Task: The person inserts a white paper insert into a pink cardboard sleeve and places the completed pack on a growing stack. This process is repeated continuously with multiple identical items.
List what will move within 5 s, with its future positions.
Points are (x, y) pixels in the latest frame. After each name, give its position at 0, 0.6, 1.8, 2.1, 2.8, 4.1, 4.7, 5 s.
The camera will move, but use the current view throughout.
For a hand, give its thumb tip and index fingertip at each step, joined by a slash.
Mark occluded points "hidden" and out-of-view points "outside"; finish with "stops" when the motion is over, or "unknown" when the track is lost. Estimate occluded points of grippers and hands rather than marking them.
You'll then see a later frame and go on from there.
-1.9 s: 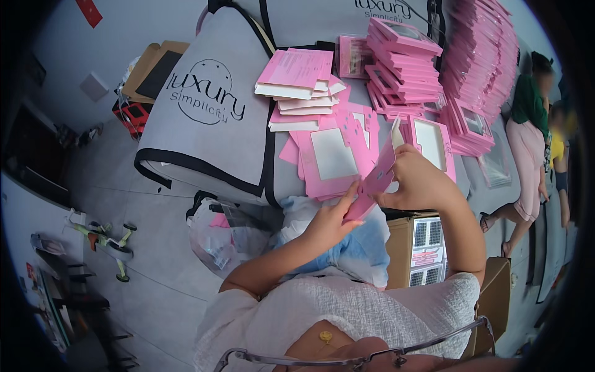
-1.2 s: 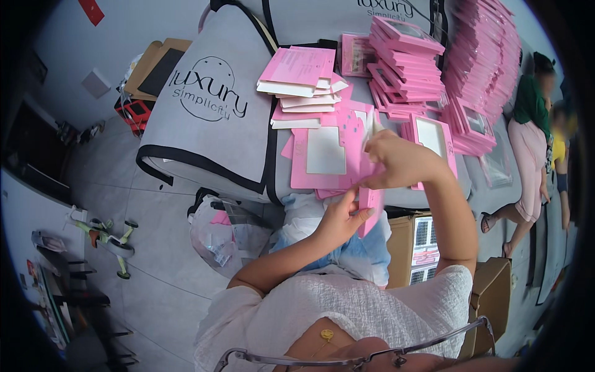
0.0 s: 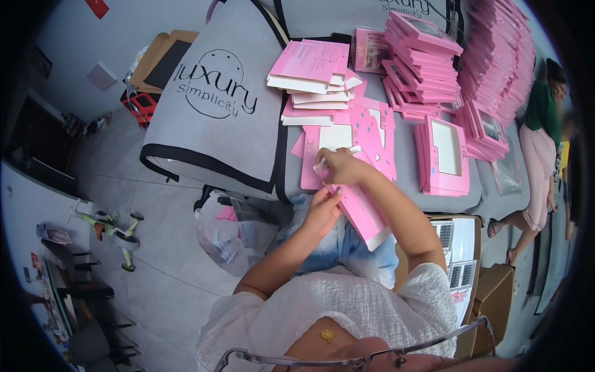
pink cardboard window sleeve: (354, 200) (341, 198) (319, 60) stops
pink cardboard window sleeve: (334, 144) (334, 144) (339, 151) (337, 152) (343, 176) (343, 179) (380, 172) (391, 173)
left hand: (338, 191)/(343, 182) (325, 198)/(326, 189) (281, 65)/(263, 60) (312, 167)/(297, 147) (323, 162)/(345, 157) (350, 200)/(354, 195) (370, 219)/(364, 186) (374, 223)/(370, 180)
right hand: (326, 186)/(321, 165) (353, 178)/(353, 158) (374, 180)/(376, 172) (365, 180)/(369, 169) (371, 213)/(364, 202) (360, 210)/(381, 191) (377, 216)/(393, 173) (398, 215)/(398, 200)

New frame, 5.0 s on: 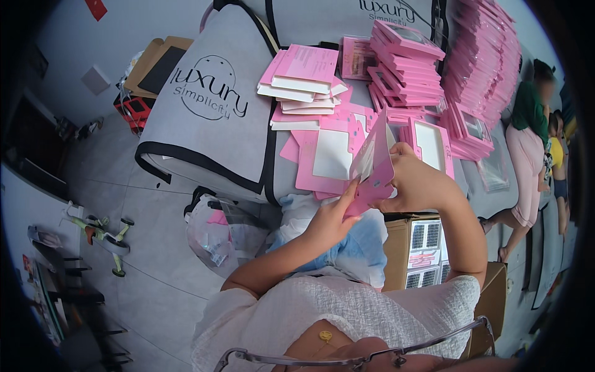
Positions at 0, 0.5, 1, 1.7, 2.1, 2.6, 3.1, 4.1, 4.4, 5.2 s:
pink cardboard window sleeve: (372, 166) (367, 157) (338, 197) (339, 182) (318, 72) (308, 63) stops
pink cardboard window sleeve: (332, 154) (332, 154) (332, 154) (332, 154) (332, 154) (338, 155) (331, 157) (328, 175) (329, 174) (361, 163)
left hand: (360, 219)/(355, 176) (362, 205)/(356, 177) (321, 203)/(323, 193) (312, 187)/(315, 179) (292, 96)/(295, 90) (321, 174)/(305, 160) (310, 165)/(317, 155) (329, 191)/(335, 182) (330, 194)/(336, 188) (356, 211)/(344, 172)
right hand: (382, 207)/(381, 193) (375, 194)/(365, 178) (311, 199)/(308, 180) (366, 191)/(368, 181) (361, 130)/(359, 127) (356, 181)/(364, 175) (348, 216)/(344, 201) (338, 209)/(349, 190) (343, 207)/(364, 191) (370, 195)/(384, 173)

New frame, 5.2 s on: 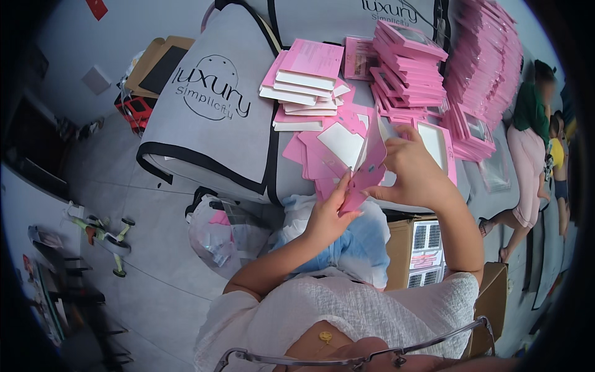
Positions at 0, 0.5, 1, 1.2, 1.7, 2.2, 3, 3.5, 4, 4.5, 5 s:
pink cardboard window sleeve: (367, 165) (366, 156) (345, 195) (340, 193) (339, 193) (303, 58) stops
pink cardboard window sleeve: (341, 145) (341, 145) (341, 145) (341, 145) (341, 145) (341, 145) (355, 171) (349, 176) (335, 175) (342, 167) (379, 156)
left hand: (360, 212)/(349, 172) (359, 209)/(358, 171) (336, 191)/(339, 188) (323, 203)/(328, 201) (323, 203)/(327, 202) (273, 58)/(273, 61) (335, 160)/(349, 160) (332, 186)/(344, 183) (335, 196)/(345, 191) (348, 203)/(349, 190) (362, 213)/(359, 171)
right hand: (375, 196)/(389, 174) (377, 197)/(368, 181) (319, 175)/(316, 143) (316, 194)/(314, 175) (382, 178)/(390, 162) (382, 166)/(394, 158) (372, 211)/(371, 210) (349, 221)/(356, 208) (351, 213)/(362, 195) (382, 198)/(419, 177) (393, 199)/(394, 179)

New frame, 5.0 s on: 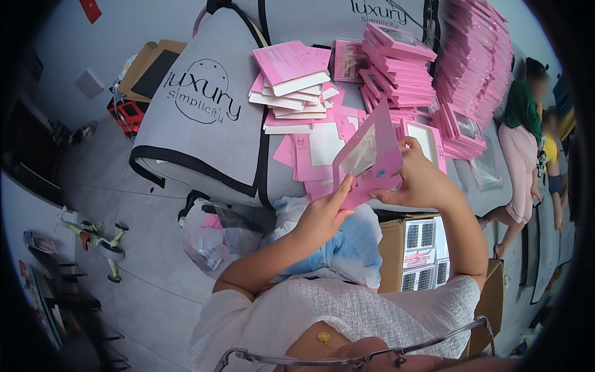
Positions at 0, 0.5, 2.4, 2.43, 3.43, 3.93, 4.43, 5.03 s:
pink cardboard window sleeve: (367, 156) (355, 149) (333, 197) (332, 198) (292, 72) stops
pink cardboard window sleeve: (325, 146) (325, 146) (325, 146) (325, 146) (334, 141) (332, 146) (338, 151) (341, 176)
left hand: (352, 213)/(348, 172) (355, 201)/(350, 166) (317, 200)/(321, 195) (316, 201)/(320, 196) (284, 95)/(273, 81) (327, 193)/(325, 174) (319, 177)/(327, 166) (318, 186)/(335, 183)
right hand: (381, 198)/(381, 178) (377, 191)/(371, 174) (311, 192)/(308, 176) (315, 191)/(313, 174) (354, 171)/(367, 165) (355, 175)/(361, 171) (365, 189)/(364, 182) (338, 225)/(345, 211)

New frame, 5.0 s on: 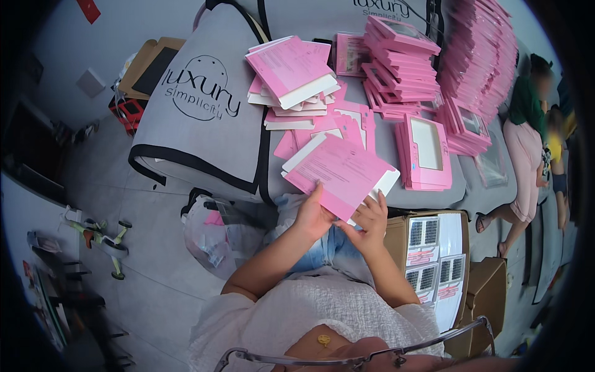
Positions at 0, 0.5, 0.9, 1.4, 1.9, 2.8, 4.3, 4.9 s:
pink cardboard window sleeve: (339, 175) (334, 178) (331, 178) (362, 153) (360, 155) (335, 194) (278, 63) (278, 63)
pink cardboard window sleeve: (325, 133) (325, 133) (325, 133) (325, 133) (325, 133) (325, 133) (346, 161) (342, 175)
left hand: (320, 182)/(337, 179) (331, 189)/(340, 183) (337, 198)/(342, 193) (353, 208)/(345, 170) (346, 206)/(352, 169) (323, 205)/(327, 205) (338, 157)/(355, 157) (328, 190)/(342, 186)
right hand: (339, 222)/(347, 209) (350, 209)/(371, 197) (349, 212)/(369, 197) (369, 194)/(381, 145) (378, 201)/(368, 184) (343, 182)/(343, 164) (371, 195)/(374, 179) (343, 219)/(348, 209)

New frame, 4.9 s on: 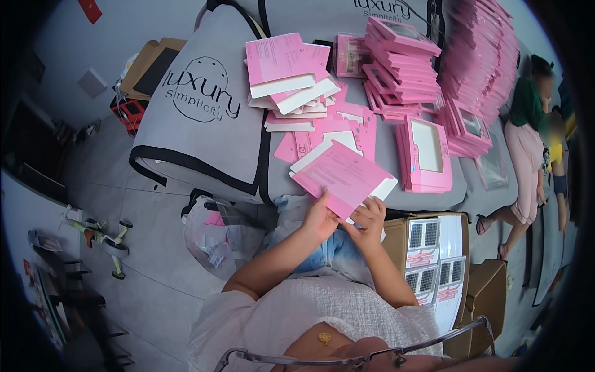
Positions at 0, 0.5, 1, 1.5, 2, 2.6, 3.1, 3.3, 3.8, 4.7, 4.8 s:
pink cardboard window sleeve: (342, 178) (342, 175) (342, 167) (352, 153) (341, 187) (338, 199) (351, 204) (363, 213) (356, 218) (332, 187) (333, 171)
left hand: (328, 191)/(342, 187) (333, 197)/(340, 192) (340, 197)/(341, 186) (322, 208)/(322, 178) (307, 223)/(323, 197) (316, 234)/(334, 209) (332, 235)/(344, 201) (337, 239)/(352, 206) (328, 234)/(344, 215) (313, 193)/(317, 188) (308, 181)/(312, 174)
right hand: (343, 221)/(348, 211) (342, 214)/(350, 205) (352, 214)/(383, 196) (371, 211)/(382, 174) (352, 232)/(350, 214) (350, 246)/(342, 231) (366, 234)/(354, 220) (379, 244)/(361, 231) (367, 251)/(351, 238) (371, 177)/(376, 160) (383, 179)/(388, 162)

